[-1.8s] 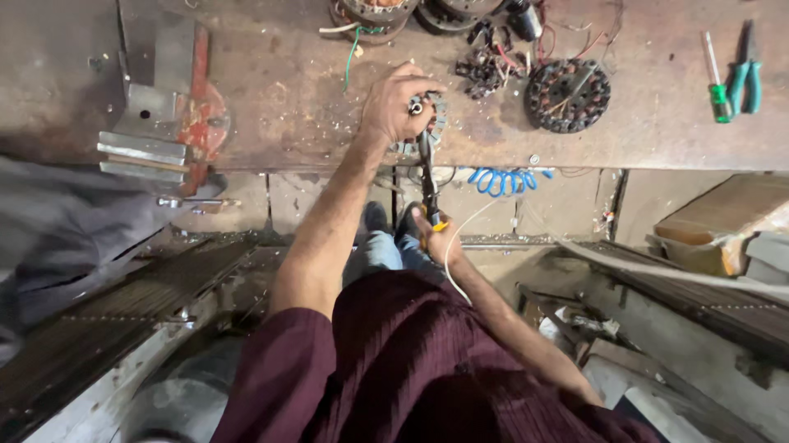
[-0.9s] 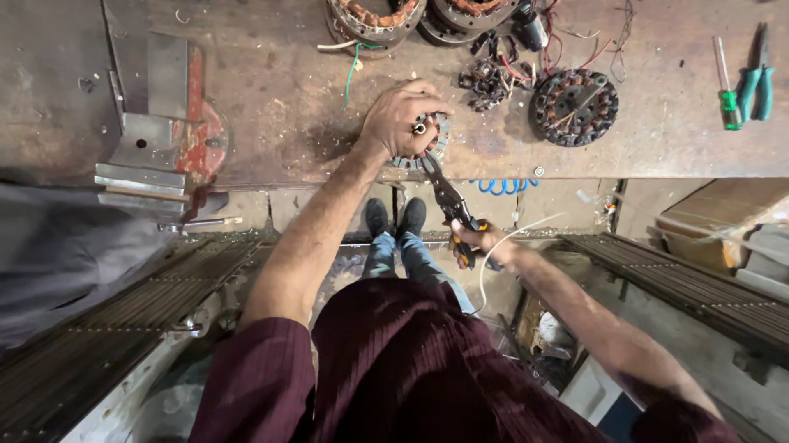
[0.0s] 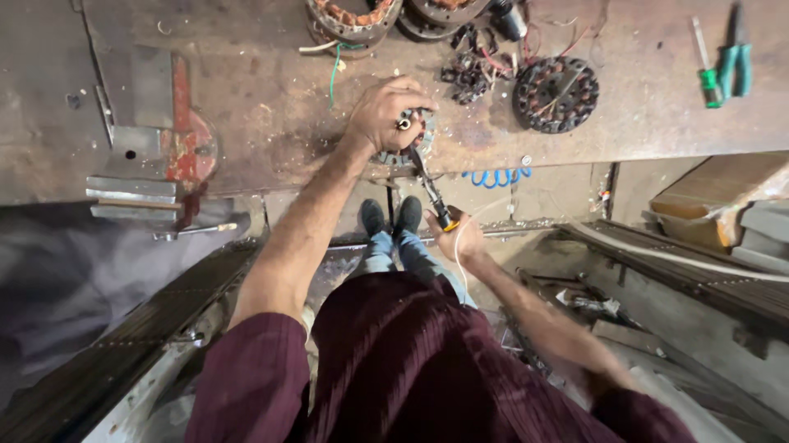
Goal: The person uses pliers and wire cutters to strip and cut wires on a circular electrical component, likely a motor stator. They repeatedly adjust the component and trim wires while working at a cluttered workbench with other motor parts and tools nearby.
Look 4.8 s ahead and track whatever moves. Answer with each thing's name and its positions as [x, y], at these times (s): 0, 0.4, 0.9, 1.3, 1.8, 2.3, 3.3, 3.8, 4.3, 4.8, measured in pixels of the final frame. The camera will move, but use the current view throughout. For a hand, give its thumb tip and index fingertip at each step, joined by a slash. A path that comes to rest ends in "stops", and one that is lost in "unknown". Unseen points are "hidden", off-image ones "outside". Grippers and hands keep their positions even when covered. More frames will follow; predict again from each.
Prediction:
yellow and black handled snips: [434, 197] [435, 214] [434, 210] [437, 207] [428, 204] [424, 203] [441, 215] [441, 201] stops
left hand: [416, 124]/[430, 108] [411, 110]/[420, 88] [412, 114]/[426, 97] [412, 117]/[425, 98] [414, 119]/[428, 101] stops
right hand: [427, 215]/[441, 217] [436, 250]/[431, 242] [446, 231]/[431, 251] [447, 228]/[439, 244] [429, 225]/[428, 240] [416, 223]/[427, 247] [441, 244]/[436, 248] [448, 224]/[443, 234] [449, 216]/[448, 231] [442, 223]/[439, 224]

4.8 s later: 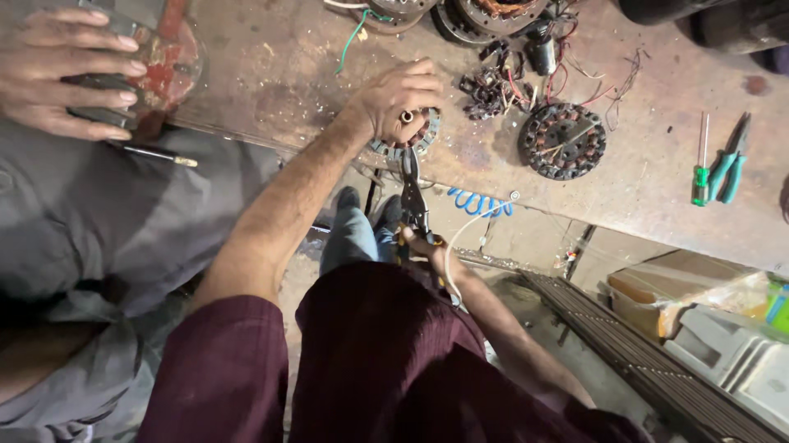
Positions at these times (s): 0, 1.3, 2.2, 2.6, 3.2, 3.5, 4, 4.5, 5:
yellow and black handled snips: [414, 209] [505, 366] [420, 211] [408, 206] [397, 204] [396, 204] [393, 210] [391, 207] [389, 215]
left hand: [417, 120]/[435, 107] [417, 102]/[423, 81] [419, 108]/[423, 97] [418, 106]/[423, 95] [417, 107]/[419, 100] [418, 106]/[423, 101] [418, 113]/[422, 101] [420, 108]/[421, 104] [420, 116]/[427, 114]
right hand: [409, 231]/[406, 232] [489, 358]/[497, 357] [428, 267]/[417, 230] [419, 250]/[402, 236] [390, 234]/[383, 235] [398, 237]/[386, 239] [378, 236]/[373, 253] [389, 237]/[375, 243] [370, 253]/[365, 248]

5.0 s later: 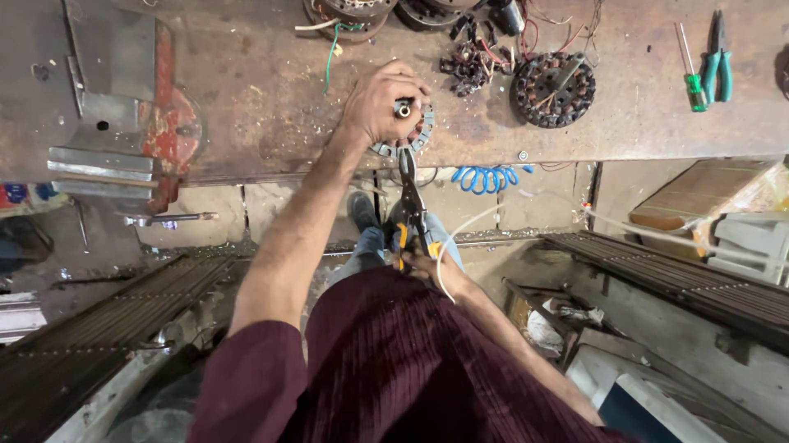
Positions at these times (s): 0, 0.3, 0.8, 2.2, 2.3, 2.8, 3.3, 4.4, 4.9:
right hand: [405, 251]/[398, 248] [425, 234]/[414, 237] [414, 231]/[418, 244] [418, 243]/[401, 246] [406, 236]/[394, 240] [393, 237]/[393, 247] [407, 232]/[392, 242] [423, 245]/[415, 250] [418, 241]/[408, 241]

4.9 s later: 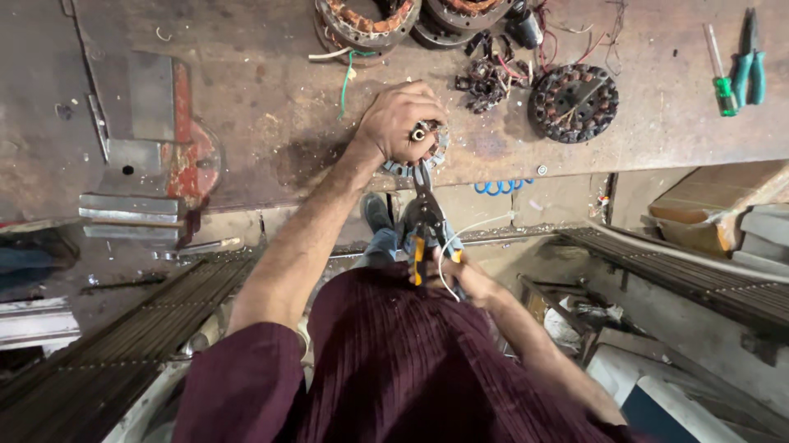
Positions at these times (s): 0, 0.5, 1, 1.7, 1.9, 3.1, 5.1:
small grey stator with copper windings and shaft: [414, 144] [414, 142] [414, 143] [410, 140] [411, 142] [415, 139] [406, 107]
yellow and black handled snips: [428, 219] [413, 233] [431, 221] [438, 232] [428, 231] [431, 224] hidden
left hand: [429, 136]/[439, 120] [429, 137]/[439, 122] [427, 136]/[436, 121] [422, 127]/[431, 97] [422, 133]/[438, 109] [430, 126]/[445, 105] [440, 104]/[417, 63]
right hand: [437, 256]/[426, 254] [409, 264]/[401, 273] [438, 246]/[428, 258] [434, 259]/[429, 259] [430, 258]/[420, 262] [434, 253]/[430, 258] unknown

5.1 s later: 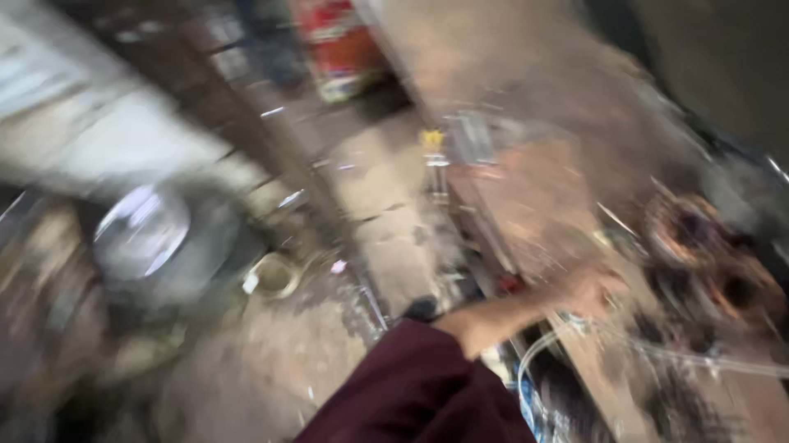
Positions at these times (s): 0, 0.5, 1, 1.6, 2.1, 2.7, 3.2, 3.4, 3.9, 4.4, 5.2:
small grey stator with copper windings and shaft: [589, 299] [586, 298] [582, 297] [582, 297] [572, 304] [574, 306] [579, 306] [576, 303] stops
teal handled pliers: outside outside outside outside outside outside outside outside [578, 393] [564, 367] [560, 348]
left hand: [623, 322]/[640, 292] [448, 344]/[438, 324] [390, 432]/[378, 421] [513, 307]/[513, 296] [660, 314]/[628, 312] [664, 302]/[622, 317] [672, 298]/[638, 310] [657, 290]/[629, 308] [667, 293]/[634, 308] [658, 294]/[634, 310] [659, 302]/[623, 313]

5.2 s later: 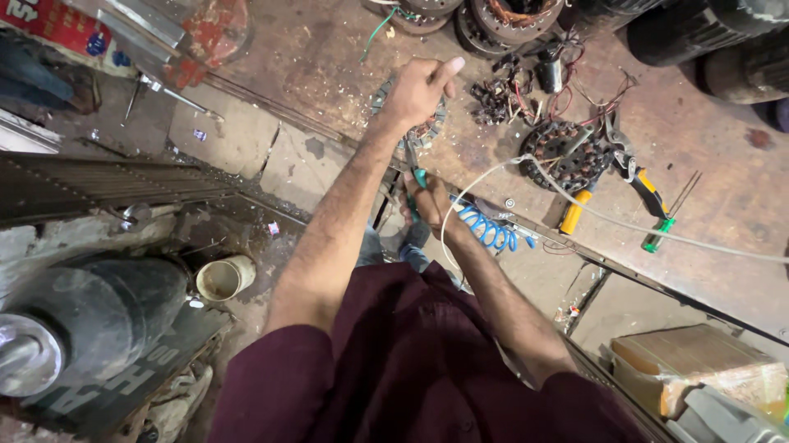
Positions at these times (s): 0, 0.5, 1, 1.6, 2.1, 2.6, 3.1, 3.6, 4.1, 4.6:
teal handled pliers: [415, 172] [405, 192] [415, 175] [420, 186] [404, 187] [413, 175] [415, 171] [418, 195] [403, 180] [414, 175]
left hand: [468, 55]/[455, 92] [474, 78]/[455, 108] [471, 75]/[453, 106] [444, 33]/[452, 75] [466, 51]/[453, 99] [471, 61]/[453, 102] [468, 56]/[450, 99] [471, 57]/[453, 95] [465, 67]/[445, 102] [462, 69]/[449, 98]
right hand: [403, 168]/[401, 184] [413, 199]/[389, 190] [425, 162]/[387, 176] [421, 185]/[397, 189] [418, 174]/[376, 179] [412, 167]/[398, 189] [412, 158]/[399, 177] [423, 191]/[396, 194] [427, 169]/[387, 181] [401, 171]/[407, 176]

